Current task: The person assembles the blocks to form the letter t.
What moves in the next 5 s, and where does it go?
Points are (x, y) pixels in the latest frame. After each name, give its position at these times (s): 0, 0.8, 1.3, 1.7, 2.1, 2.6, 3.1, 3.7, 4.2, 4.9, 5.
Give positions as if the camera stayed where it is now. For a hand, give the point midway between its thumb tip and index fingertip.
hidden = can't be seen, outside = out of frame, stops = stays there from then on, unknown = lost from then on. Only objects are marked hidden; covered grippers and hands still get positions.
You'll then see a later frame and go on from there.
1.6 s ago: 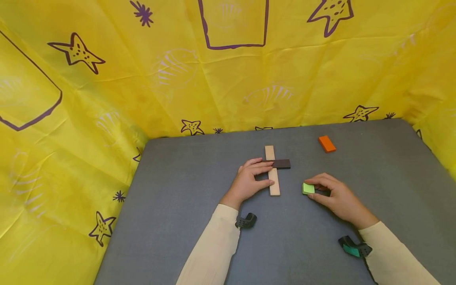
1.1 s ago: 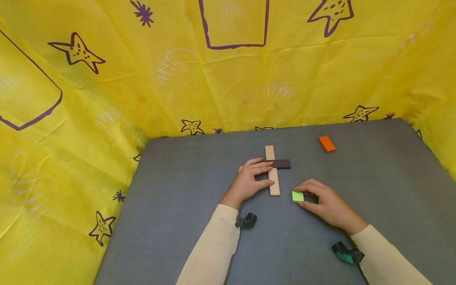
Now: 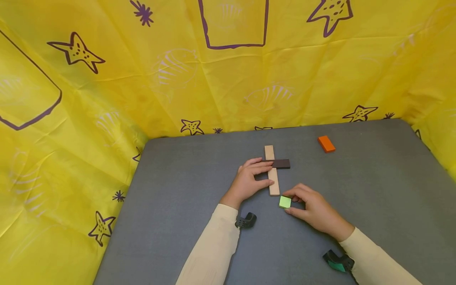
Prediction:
right hand: (282, 205) (284, 202) (281, 201) (281, 202) (280, 202) (280, 201) (280, 201) (283, 197) (304, 176) (344, 141) (345, 138)

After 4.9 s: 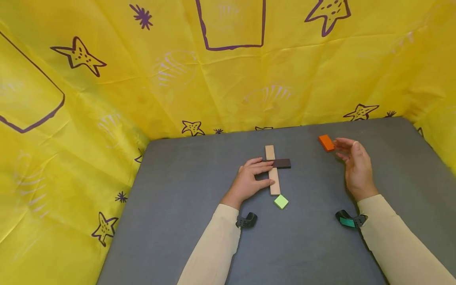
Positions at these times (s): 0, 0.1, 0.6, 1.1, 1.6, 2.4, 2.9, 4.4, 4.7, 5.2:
orange rectangular block: (327, 142) (327, 142) (327, 142) (327, 142) (325, 147) (322, 151) (318, 155) (303, 198) (303, 202) (301, 206)
right hand: (344, 140) (345, 137) (333, 140) (331, 146) (330, 150) (325, 153) (320, 156) (305, 201) (303, 206) (300, 209)

